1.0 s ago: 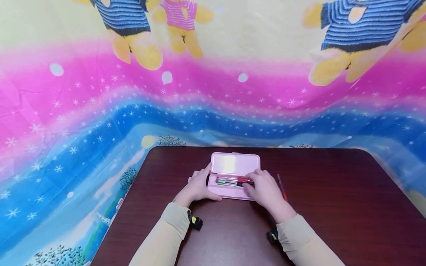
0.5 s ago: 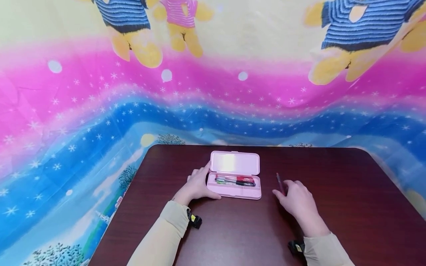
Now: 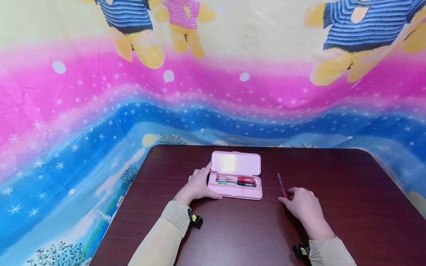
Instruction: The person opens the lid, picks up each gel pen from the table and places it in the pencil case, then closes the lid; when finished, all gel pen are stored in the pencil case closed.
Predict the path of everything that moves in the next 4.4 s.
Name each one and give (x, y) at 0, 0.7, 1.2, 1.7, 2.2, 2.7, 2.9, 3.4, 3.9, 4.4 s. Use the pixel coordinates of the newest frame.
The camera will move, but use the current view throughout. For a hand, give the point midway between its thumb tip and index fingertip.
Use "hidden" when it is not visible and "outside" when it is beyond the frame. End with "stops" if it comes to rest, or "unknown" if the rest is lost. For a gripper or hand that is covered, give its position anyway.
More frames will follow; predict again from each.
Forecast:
red gel pen: (283, 187) (278, 184) (244, 176) (233, 180) (234, 183) (235, 182) (235, 182) (235, 182) (235, 182) hidden
right hand: (288, 196) (286, 193) (255, 179) (242, 183) (241, 186) (245, 168) (254, 157) (259, 152) (250, 170) (245, 186)

